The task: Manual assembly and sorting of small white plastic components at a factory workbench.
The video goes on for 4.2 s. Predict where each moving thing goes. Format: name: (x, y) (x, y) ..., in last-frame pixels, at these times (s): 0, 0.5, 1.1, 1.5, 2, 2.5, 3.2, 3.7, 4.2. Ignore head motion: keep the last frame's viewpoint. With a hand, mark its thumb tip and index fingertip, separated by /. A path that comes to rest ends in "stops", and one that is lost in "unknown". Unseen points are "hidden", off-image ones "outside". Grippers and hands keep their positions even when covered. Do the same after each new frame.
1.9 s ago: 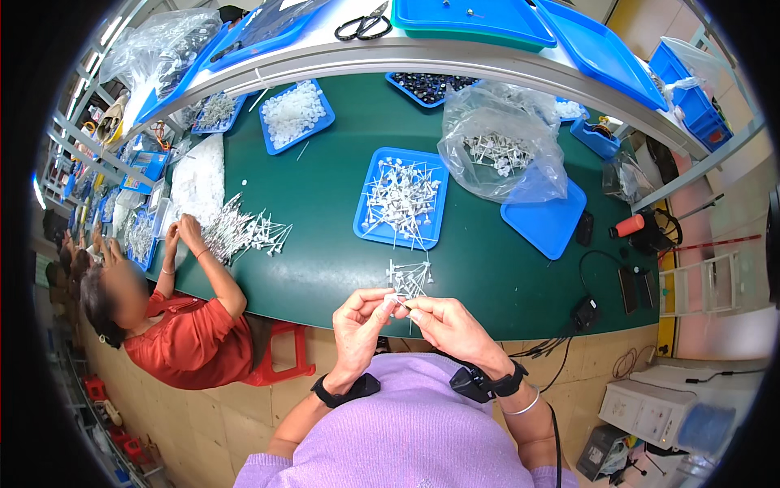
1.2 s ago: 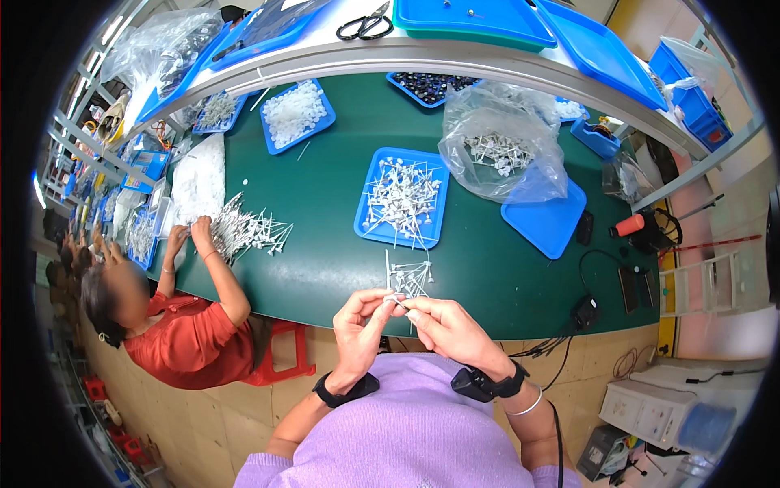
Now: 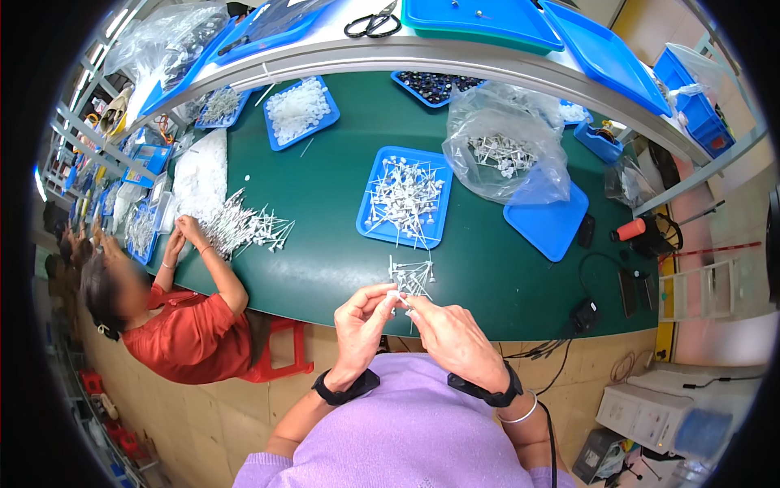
metal tweezers: (408, 306) (407, 303) (404, 303) (427, 297) (425, 297) (432, 292) (470, 304) (454, 312) (419, 302)
white plastic component with wire stem: hidden hidden hidden hidden hidden hidden hidden (400, 263) (403, 287)
left hand: (392, 298)/(393, 286) (392, 297)/(394, 284) (392, 298)/(390, 285) (392, 290)/(396, 278) (395, 289)/(397, 280) (400, 283)/(402, 274) (380, 267)/(387, 261) (390, 269)/(399, 266) (401, 292)/(408, 283)
right hand: (417, 317)/(411, 305) (416, 316)/(410, 300) (415, 314)/(410, 299) (434, 311)/(432, 297) (433, 307)/(431, 295) (440, 303)/(436, 291) (476, 313)/(473, 304) (462, 323)/(461, 312) (426, 315)/(423, 296)

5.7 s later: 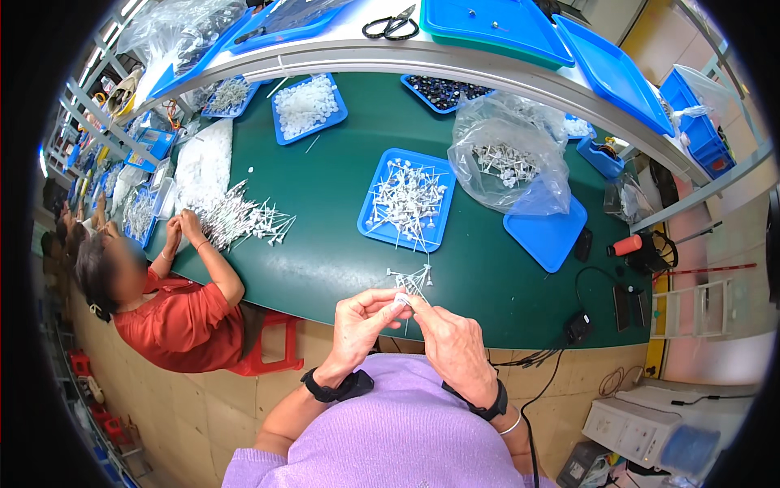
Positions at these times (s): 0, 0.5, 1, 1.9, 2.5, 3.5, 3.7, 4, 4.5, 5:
metal tweezers: (411, 307) (410, 309) (414, 306) (411, 303) (411, 302) (412, 301) (410, 301) (414, 303) (454, 310) (470, 317)
white plastic component with wire stem: (401, 296) (399, 296) (398, 292) (393, 288) (397, 286) (401, 283) (399, 281) (398, 278) (392, 241) hidden
left hand: (398, 306)/(402, 290) (396, 308)/(400, 292) (398, 306)/(397, 289) (399, 303)/(396, 286) (397, 298)/(397, 284) (396, 296)/(398, 284) (396, 296)/(398, 284) (394, 289)/(397, 279) (396, 247)/(393, 242) (423, 276)/(413, 275)
right hand: (423, 319)/(413, 295) (414, 316)/(403, 317) (419, 317)/(415, 306) (418, 317)/(419, 301) (417, 309)/(409, 298) (415, 308)/(402, 309) (418, 306)/(400, 311) (421, 309)/(403, 311) (460, 319)/(447, 316) (475, 326)/(462, 323)

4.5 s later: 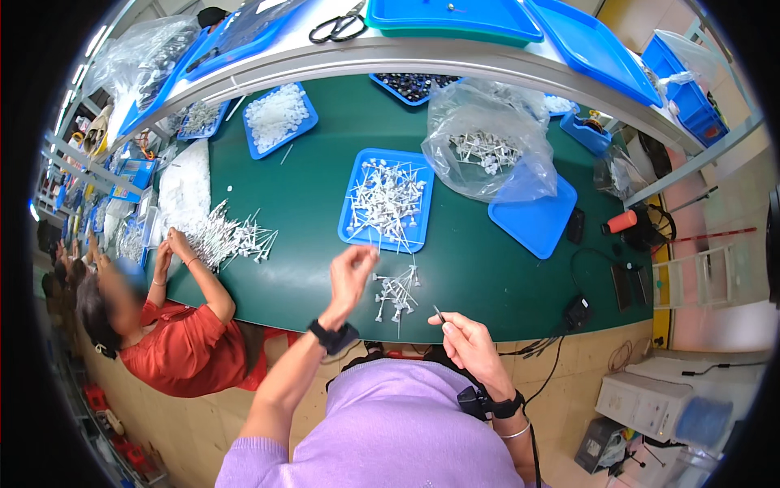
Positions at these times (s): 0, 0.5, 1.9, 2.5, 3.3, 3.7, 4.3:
metal tweezers: (439, 315) (457, 319) (389, 318) (392, 323) (393, 321) stops
left hand: (376, 254)/(373, 248) (411, 276)/(401, 275) (377, 320)/(379, 302) (381, 322)/(380, 304) (380, 320)/(380, 301) (379, 323)/(381, 306) (379, 316)/(377, 301)
right hand: (446, 325)/(432, 322) (463, 328)/(449, 326) (400, 333)/(389, 305) (401, 334)/(394, 308) (399, 328)/(393, 311) (397, 327)/(386, 327) (399, 328)/(400, 315)

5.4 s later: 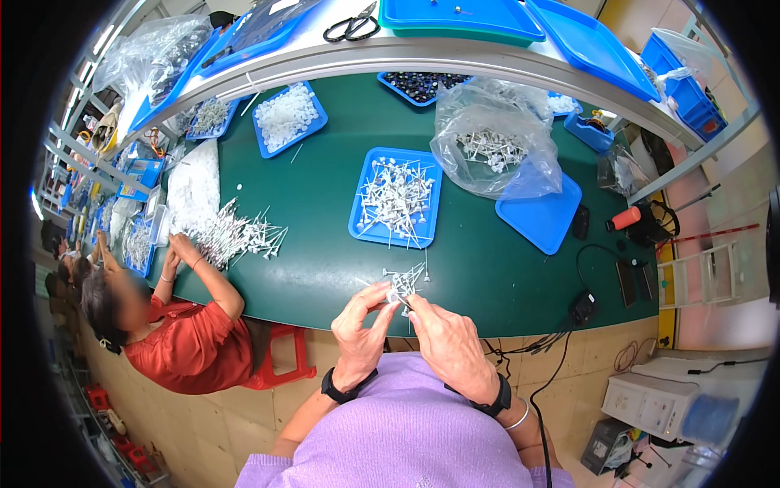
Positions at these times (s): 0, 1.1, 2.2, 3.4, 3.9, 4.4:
metal tweezers: (406, 304) (405, 305) (404, 302) (407, 304) (408, 303) (438, 308)
white plastic component with wire stem: (391, 293) (393, 296) (392, 293) (397, 286) (394, 288) (386, 260)
left hand: (394, 304)/(388, 289) (396, 305)/(389, 293) (395, 303)/(390, 290) (393, 303)/(398, 288) (393, 296)/(396, 285) (387, 265)/(388, 261)
right hand: (413, 317)/(414, 301) (414, 318)/(415, 305) (418, 318)/(413, 296) (414, 311)/(398, 312) (417, 309)/(400, 314) (446, 316)/(430, 315)

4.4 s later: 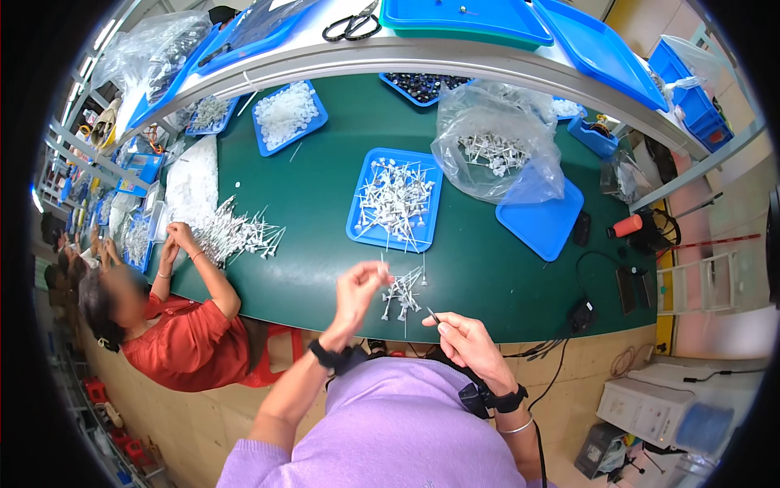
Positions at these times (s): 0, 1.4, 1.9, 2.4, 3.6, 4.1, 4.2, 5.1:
metal tweezers: (434, 316) (402, 310) (400, 313) stops
left hand: (384, 271)/(385, 266) (388, 309)/(395, 293) (384, 309)/(389, 293) stops
right hand: (442, 325)/(426, 323) (411, 321)/(406, 300) (413, 326)/(401, 302) (413, 327)/(398, 298) (409, 327)/(400, 299) (408, 325)/(399, 307) (408, 326)/(399, 307) (401, 321)/(395, 308)

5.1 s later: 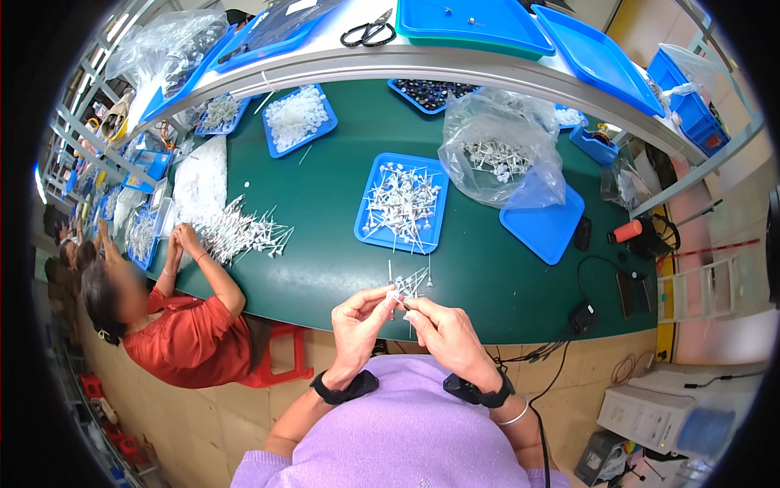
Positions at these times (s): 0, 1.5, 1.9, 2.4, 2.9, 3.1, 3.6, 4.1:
metal tweezers: (405, 306) (407, 304) (404, 303) (433, 298) (454, 312) (448, 314) (423, 310) (408, 299)
white plastic component with wire stem: (392, 289) (395, 287) (390, 282) (389, 260) hidden hidden hidden hidden
left hand: (391, 301)/(392, 288) (391, 299)/(392, 288) (390, 295)/(390, 286) (386, 266)/(385, 265) (384, 296)/(385, 293) (388, 320)/(397, 313) (402, 301)/(407, 294) (395, 298)/(400, 281)
right hand: (410, 314)/(403, 302) (414, 309)/(396, 313) (412, 308)/(393, 312) (441, 307)/(427, 307) (460, 320)/(448, 319) (454, 322)/(442, 321) (430, 319)/(425, 306) (417, 312)/(409, 286)

